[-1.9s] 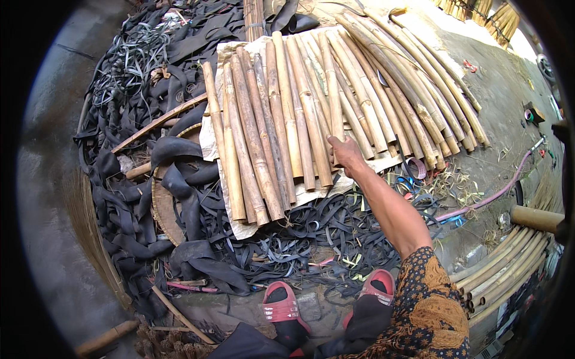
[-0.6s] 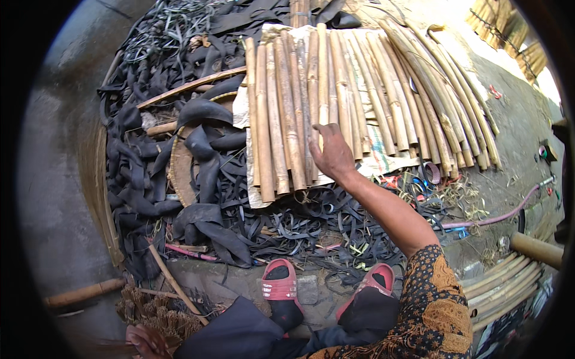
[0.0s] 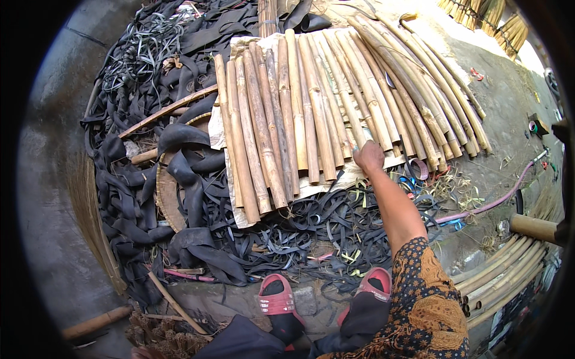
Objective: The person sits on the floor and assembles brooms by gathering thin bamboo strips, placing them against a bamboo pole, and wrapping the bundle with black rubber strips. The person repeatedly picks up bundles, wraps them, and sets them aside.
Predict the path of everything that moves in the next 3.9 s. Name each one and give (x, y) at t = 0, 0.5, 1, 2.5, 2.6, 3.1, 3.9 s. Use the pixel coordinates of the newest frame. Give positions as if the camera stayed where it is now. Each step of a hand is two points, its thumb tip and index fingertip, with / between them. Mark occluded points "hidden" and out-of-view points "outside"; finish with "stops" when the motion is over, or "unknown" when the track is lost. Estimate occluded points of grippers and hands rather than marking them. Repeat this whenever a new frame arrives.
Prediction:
short bamboo pole: (343, 94) (342, 89) (253, 123) (247, 130) (247, 130) (247, 130) hidden
short bamboo pole: (357, 94) (357, 94) (357, 94) (357, 94) (359, 91) (354, 89) (240, 125)
left hand: (135, 353)/outside (136, 351)/outside outside (131, 339)/(149, 352) (130, 337)/(147, 351) unknown
right hand: (361, 150)/(370, 146) (347, 131)/(348, 137) (257, 182)/(268, 190) (351, 139)/(362, 139) (365, 141)/(375, 135) (359, 134)/(363, 135) (258, 182)/(271, 174)

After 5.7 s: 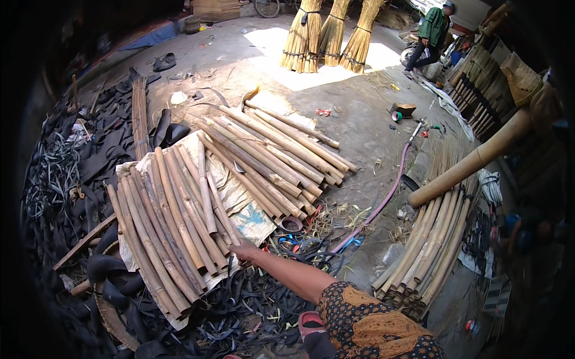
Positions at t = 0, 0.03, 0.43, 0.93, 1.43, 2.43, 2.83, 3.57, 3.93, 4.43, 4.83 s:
machete with red handle: (238, 167) (238, 167) (238, 167) (238, 167) (238, 167) (238, 167) (238, 167) (236, 166) (237, 165) (239, 169) (258, 224)
short bamboo pole: (221, 208) (221, 208) (182, 211) (143, 238) (145, 237) (148, 252) stops
brownish bamboo pole: hidden hidden (235, 182) (235, 182) (235, 182) (229, 191) (226, 221) stops
long pale bamboo pole: hidden hidden hidden hidden hidden (246, 164) (246, 164) (246, 164) (246, 164) (246, 164) (276, 202)
long pale bamboo pole: hidden hidden hidden hidden hidden hidden hidden (256, 156) (256, 156) (256, 156) (280, 191)
right hand: (231, 248)/(233, 254) (231, 244)/(232, 249) (207, 264)/(213, 260) (169, 300)/(167, 280) (173, 303)/(167, 283) (257, 235)/(269, 218) (256, 227)/(264, 222) (242, 178)/(252, 173) (244, 175)/(250, 170) (249, 181)/(252, 183) (268, 259)/(263, 259)

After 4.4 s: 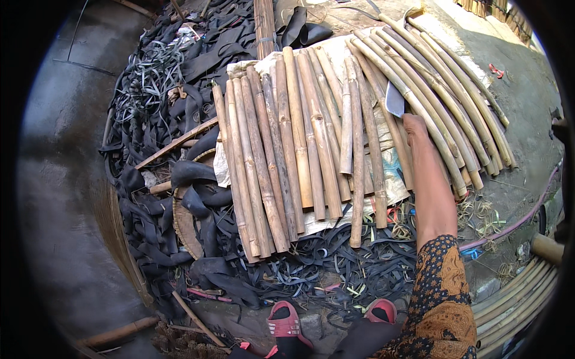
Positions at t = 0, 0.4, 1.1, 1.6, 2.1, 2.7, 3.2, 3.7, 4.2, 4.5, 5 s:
machete with red handle: (394, 99) (402, 195) (422, 269) outside outside hidden hidden hidden hidden hidden hidden
bundle of thin bamboo strips: hidden hidden (117, 198) (96, 93) (513, 265) hidden outside (383, 330) (430, 317) (427, 320) (433, 309)
long pale bamboo pole: (419, 109) (435, 175) (446, 191) stops
long pale bamboo pole: (426, 99) (444, 161) (457, 169) stops
left hand: outside (136, 314)/(149, 331) (189, 310)/(196, 321) outside outside outside outside outside outside outside outside/(280, 350)
right hand: (400, 116)/(402, 119) (387, 232)/(382, 228) (410, 275)/(408, 275) outside outside outside unknown

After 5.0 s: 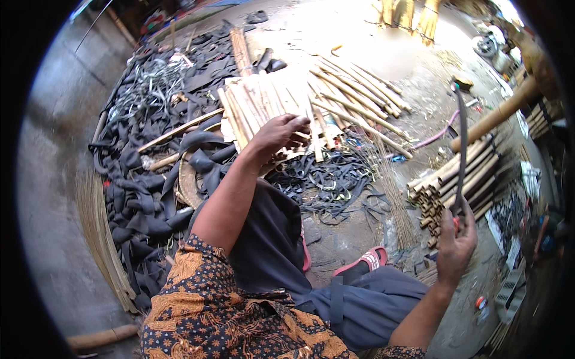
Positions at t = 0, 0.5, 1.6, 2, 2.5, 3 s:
machete with red handle: (463, 162) (467, 191) (481, 193) (488, 209) (425, 228) (416, 203)
short bamboo pole: hidden (240, 129) (212, 126) (200, 114) (379, 185) (386, 196)
left hand: (302, 117)/(309, 124) (259, 162)/(260, 169) (201, 148)/(204, 157) (121, 94)/(115, 84) (365, 111)/(364, 98) (380, 158)/(380, 139)
right hand: (447, 213)/(456, 198) (459, 218)/(462, 212) (470, 218)/(468, 219) (468, 231)/(466, 227) (396, 265)/(398, 259) (384, 245)/(395, 236)

